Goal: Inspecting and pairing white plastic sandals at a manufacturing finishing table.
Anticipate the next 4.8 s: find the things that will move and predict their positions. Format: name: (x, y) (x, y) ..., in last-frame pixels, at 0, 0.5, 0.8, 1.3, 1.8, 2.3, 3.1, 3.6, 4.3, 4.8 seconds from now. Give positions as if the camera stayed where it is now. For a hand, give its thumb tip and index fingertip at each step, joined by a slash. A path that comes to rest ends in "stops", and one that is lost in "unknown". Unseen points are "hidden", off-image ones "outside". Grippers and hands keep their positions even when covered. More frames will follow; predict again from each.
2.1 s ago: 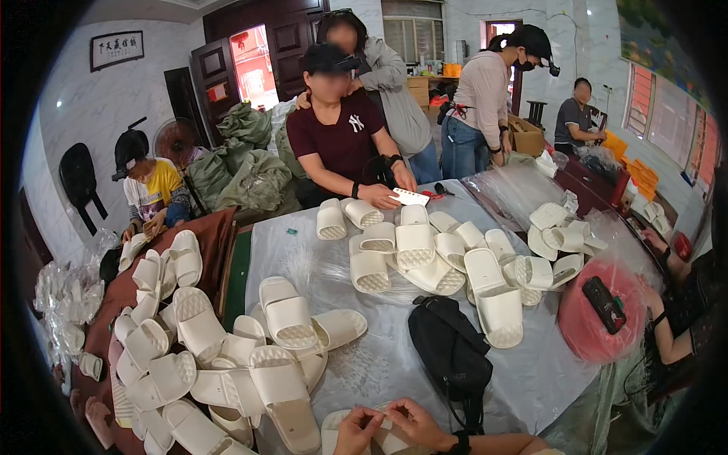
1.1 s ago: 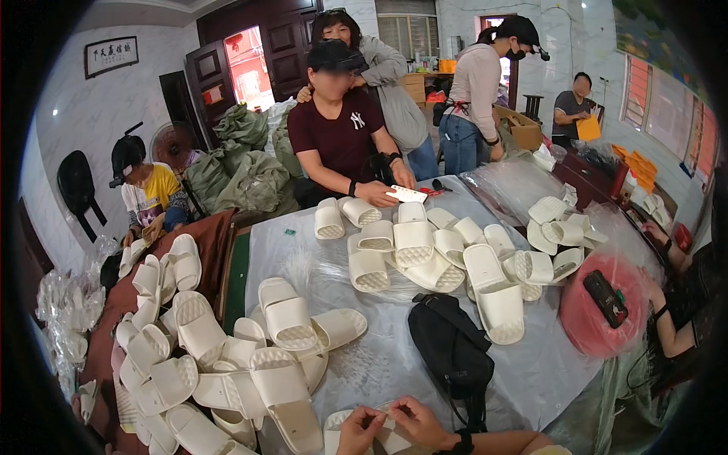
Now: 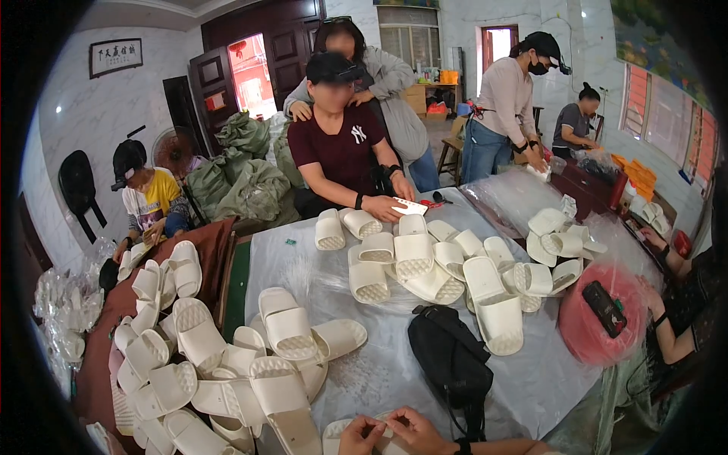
pair of white sandals: (369, 442) (369, 442) (369, 442) (369, 442) (369, 442) (369, 442) (369, 442) (497, 273) hidden hidden
white plastic sandal: (281, 402) (281, 402) (281, 402) (281, 402) (281, 402) (281, 402) (281, 402) (281, 402) (279, 389) (427, 446)
white plastic sandal: hidden hidden hidden hidden hidden hidden hidden hidden (306, 427) (351, 425)
left hand: (381, 425)/(380, 425) (381, 424)/(382, 424) (382, 425)/(382, 426) (382, 426)/(382, 427) (382, 426)/(382, 426) (383, 426)/(382, 426) (386, 421)/(380, 417) (338, 423)/(338, 426) (296, 427)/(282, 419) outside
right hand: (391, 425)/(390, 423) (392, 425)/(391, 424) (393, 424)/(391, 424) (391, 425)/(390, 425) (390, 424)/(389, 425) (392, 425)/(389, 423) (412, 420)/(413, 421) (586, 199)/(584, 196) (456, 402)/(449, 399) (414, 454)/(397, 420)

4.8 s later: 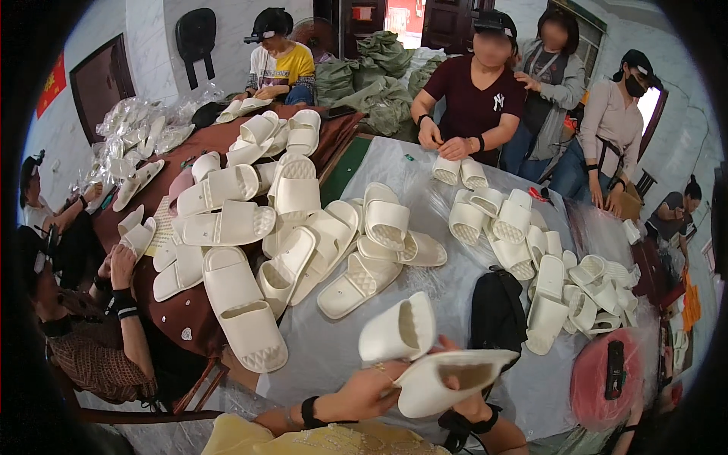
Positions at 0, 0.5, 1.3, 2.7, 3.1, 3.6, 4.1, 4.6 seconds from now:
white plastic sandal: (453, 380) (468, 357) (437, 357) (430, 362) stops
white plastic sandal: (398, 330) (413, 337) (368, 351) (394, 344) stops
left hand: (404, 394)/(414, 369) (401, 369)/(391, 323) (368, 375)/(340, 330) outside outside/(202, 451) (390, 379)/(395, 368) (401, 373)/(412, 375) (409, 344)/(421, 346)
right hand: (441, 381)/(439, 345) (480, 367)/(474, 352) (443, 385)/(465, 353) (439, 400)/(441, 377) (442, 391)/(443, 367) (430, 314)/(421, 310) (414, 373)/(409, 362) (420, 429)/(409, 426)

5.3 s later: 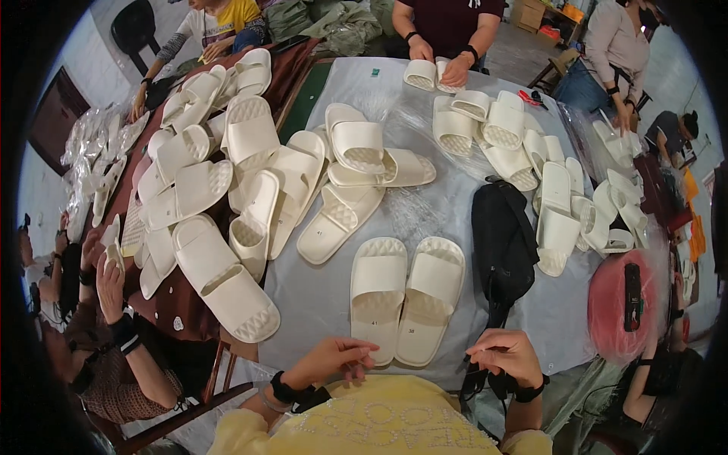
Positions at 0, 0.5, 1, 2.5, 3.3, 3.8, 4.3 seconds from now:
white plastic sandal: (430, 300) (430, 300) (430, 300) (435, 302) (450, 317) (450, 313) (466, 320)
thin plastic tie: (468, 357) (382, 242) hidden hidden hidden hidden hidden
left hand: (365, 348)/(375, 346) (383, 296)/(393, 292) (384, 309)/(384, 303) (419, 278)/(421, 276) (434, 302)/(424, 296) (429, 303)/(421, 295) unknown
right hand: (479, 354)/(472, 350) (389, 245)/(385, 249) (365, 249)/(363, 257) (419, 299)/(417, 292) (412, 320)/(412, 307) (412, 324)/(410, 314) (421, 319)/(419, 308)

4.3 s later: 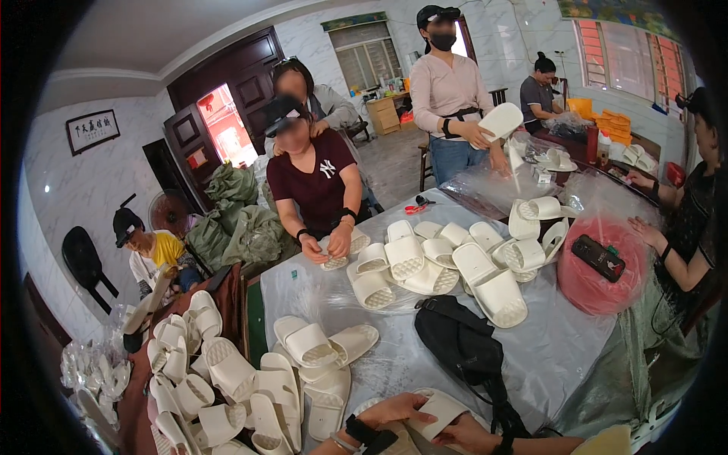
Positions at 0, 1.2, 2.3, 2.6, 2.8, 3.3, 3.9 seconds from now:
thin plastic tie: hidden hidden (395, 397) (402, 393) (408, 392) stops
right hand: (440, 430)/(433, 424) (436, 408)/(431, 394) (408, 398)/(406, 394) (414, 392)/(405, 386) (414, 390)/(406, 385) (412, 394)/(404, 393) (415, 386)/(410, 385)

